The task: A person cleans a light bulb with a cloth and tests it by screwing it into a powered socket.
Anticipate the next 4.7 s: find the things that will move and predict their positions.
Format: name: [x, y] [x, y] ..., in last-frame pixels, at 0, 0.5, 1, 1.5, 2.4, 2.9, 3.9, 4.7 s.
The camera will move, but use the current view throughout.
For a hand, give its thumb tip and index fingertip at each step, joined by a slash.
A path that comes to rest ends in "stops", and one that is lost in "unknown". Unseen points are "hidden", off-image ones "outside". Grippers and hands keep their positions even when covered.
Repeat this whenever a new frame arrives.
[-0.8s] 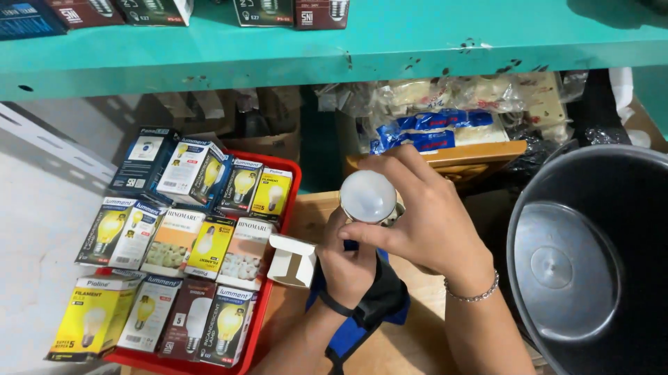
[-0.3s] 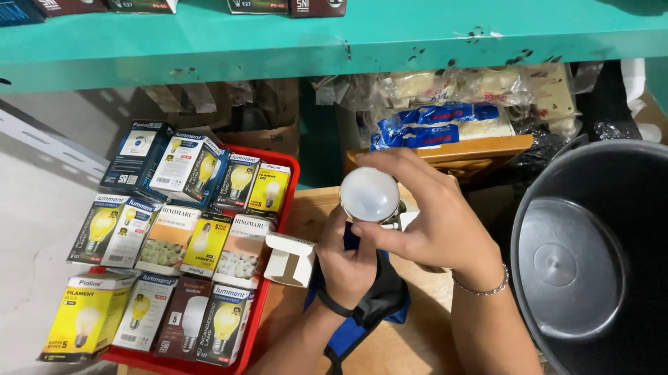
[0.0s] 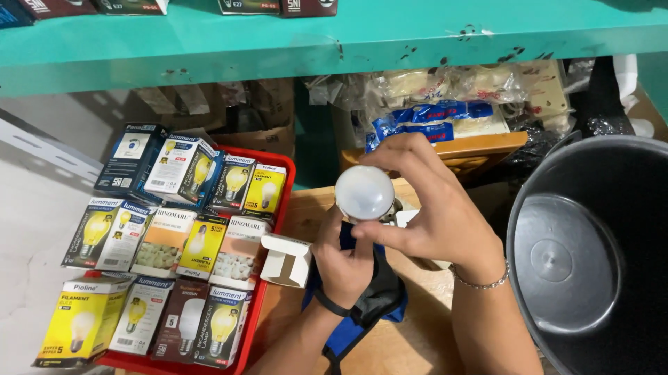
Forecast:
left hand: [369, 223]/[352, 200] [370, 222]/[357, 201] [369, 222]/[353, 199] [367, 225]/[348, 202] [371, 223]/[352, 194] [366, 224]/[350, 198] [372, 223]/[347, 198] [365, 224]/[366, 218]
right hand: [354, 236]/[361, 163] [359, 247]/[359, 155] [354, 227]/[356, 165] [350, 245]/[346, 171] [365, 222]/[352, 171] [350, 241]/[346, 175] [349, 245]/[350, 174] [354, 228]/[348, 181]

